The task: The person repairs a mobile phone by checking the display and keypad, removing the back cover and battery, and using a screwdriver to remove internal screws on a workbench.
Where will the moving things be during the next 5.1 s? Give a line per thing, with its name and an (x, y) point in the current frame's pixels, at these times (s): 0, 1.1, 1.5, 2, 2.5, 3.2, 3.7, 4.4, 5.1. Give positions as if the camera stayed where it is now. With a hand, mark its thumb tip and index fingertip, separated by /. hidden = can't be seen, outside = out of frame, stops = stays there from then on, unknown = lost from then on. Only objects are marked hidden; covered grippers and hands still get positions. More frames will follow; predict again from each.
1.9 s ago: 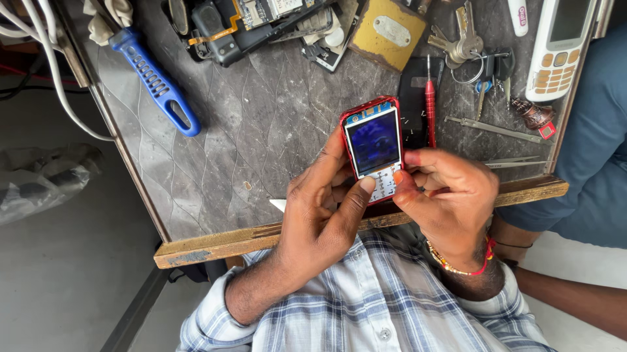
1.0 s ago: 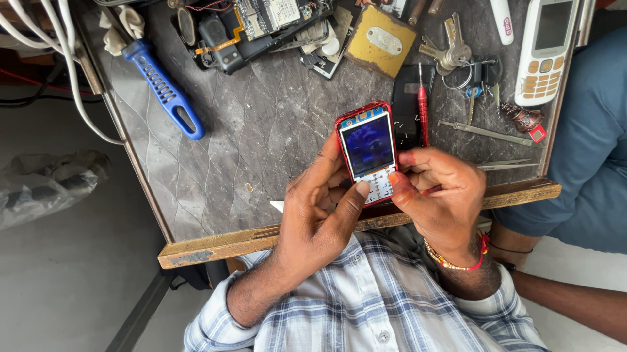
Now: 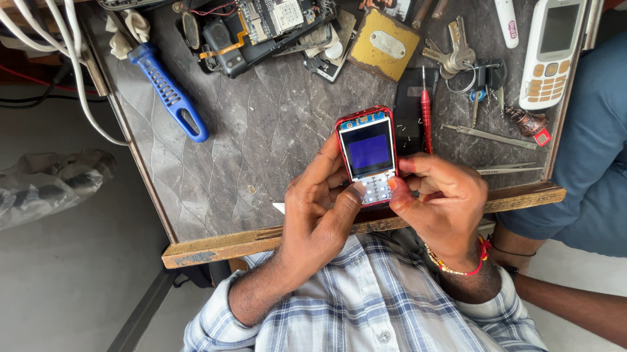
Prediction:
red keypad phone: (368, 157) (369, 154) (369, 152) (370, 150) (369, 150) (368, 154) (370, 154) (369, 154) (380, 127)
left hand: (356, 190)/(346, 127) (362, 202)/(343, 117) (365, 203)/(342, 117) (364, 202)/(345, 114) (365, 201)/(345, 115) (356, 186)/(351, 122) (359, 189)/(346, 121) (357, 185)/(354, 121) (365, 159)/(358, 87)
right hand: (391, 184)/(403, 164) (390, 181)/(403, 162) (391, 181)/(402, 160) (391, 181)/(405, 160) (393, 180)/(405, 159) (390, 185)/(404, 163) (391, 186)/(406, 163) (391, 185)/(405, 162) (414, 157)/(412, 120)

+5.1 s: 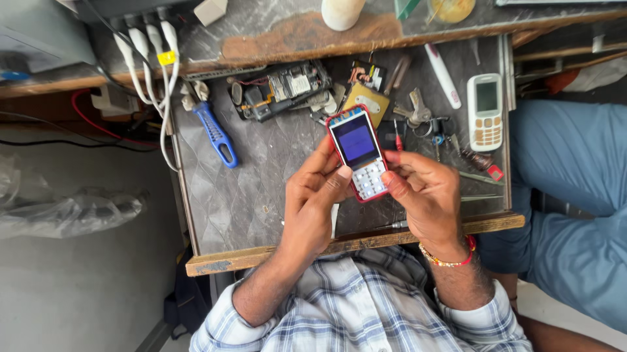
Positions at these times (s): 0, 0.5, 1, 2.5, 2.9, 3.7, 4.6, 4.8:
red keypad phone: (359, 154) (356, 144) (363, 146) (374, 156) (371, 155) (373, 156) (367, 157) (368, 156)
left hand: (346, 170)/(342, 128) (348, 168)/(332, 118) (356, 171)/(339, 120) (366, 179)/(356, 129) (365, 178)/(355, 128) (368, 182)/(357, 130) stops
right hand: (385, 176)/(383, 153) (369, 190)/(377, 143) (373, 195)/(385, 146) (400, 175)/(398, 159) (398, 175)/(396, 160) (400, 177)/(398, 161) (392, 181)/(394, 164) (391, 181)/(394, 165)

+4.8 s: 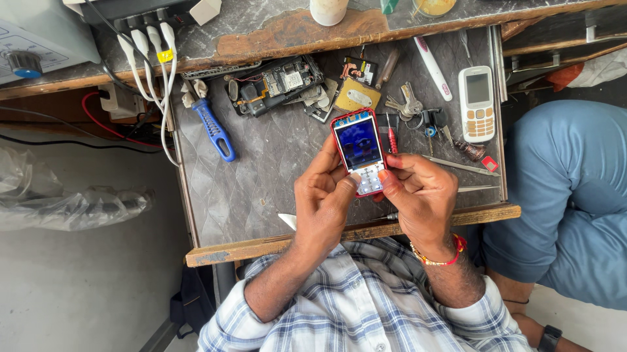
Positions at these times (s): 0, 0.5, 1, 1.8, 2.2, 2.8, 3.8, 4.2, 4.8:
right hand: (384, 176)/(387, 162) (383, 177)/(387, 162) (383, 177)/(387, 161) (382, 175)/(384, 160) (385, 170)/(386, 156) (387, 171)/(394, 159) (372, 188)/(384, 150) (373, 195)/(380, 141) (372, 184)/(380, 152)

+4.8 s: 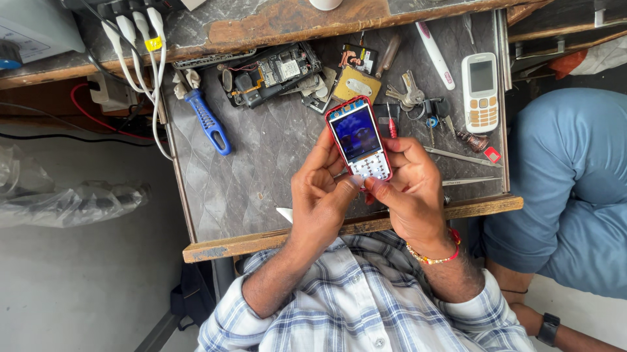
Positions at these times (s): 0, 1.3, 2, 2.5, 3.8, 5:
right hand: (371, 178)/(379, 144) (374, 174)/(383, 148) (372, 173)/(383, 149) (384, 168)/(385, 153) (374, 175)/(382, 148) (383, 174)/(382, 153)

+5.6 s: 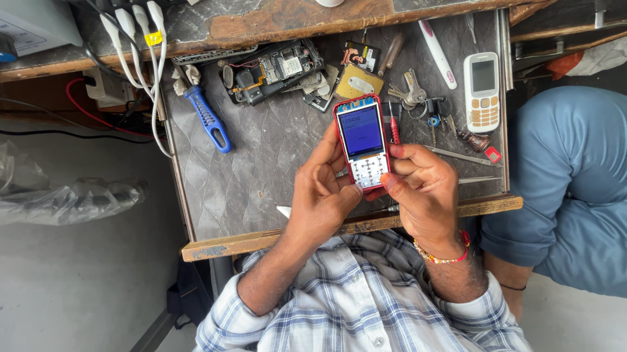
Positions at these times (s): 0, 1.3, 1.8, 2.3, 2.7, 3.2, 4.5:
left hand: (358, 189)/(345, 110) (361, 188)/(342, 114) (362, 189)/(342, 114) (362, 188)/(344, 114) (361, 189)/(346, 115) (355, 174)/(352, 121) (357, 181)/(351, 122)

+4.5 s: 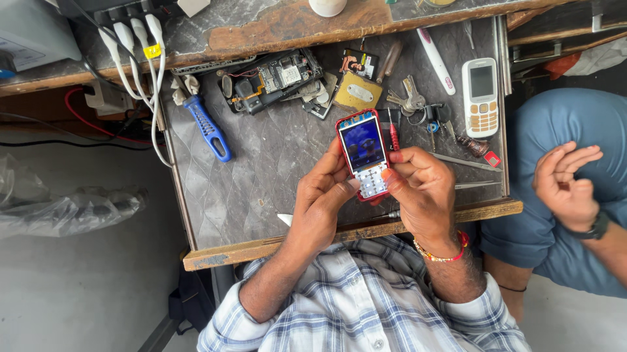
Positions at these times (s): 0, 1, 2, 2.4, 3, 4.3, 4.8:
red keypad phone: (365, 154) (361, 155) (361, 156) (362, 155) (361, 157) (358, 167) (315, 180)
left hand: (355, 188)/(349, 128) (360, 179)/(351, 131) (355, 183)/(350, 132) (353, 182)/(349, 131) (354, 185)/(348, 129) (329, 161)/(350, 132) (264, 152)/(302, 125)
right hand: (387, 171)/(387, 159) (385, 174)/(381, 160) (382, 175)/(380, 163) (383, 176)/(382, 163) (382, 177)/(382, 163) (380, 185)/(378, 174) (355, 202)/(338, 181)

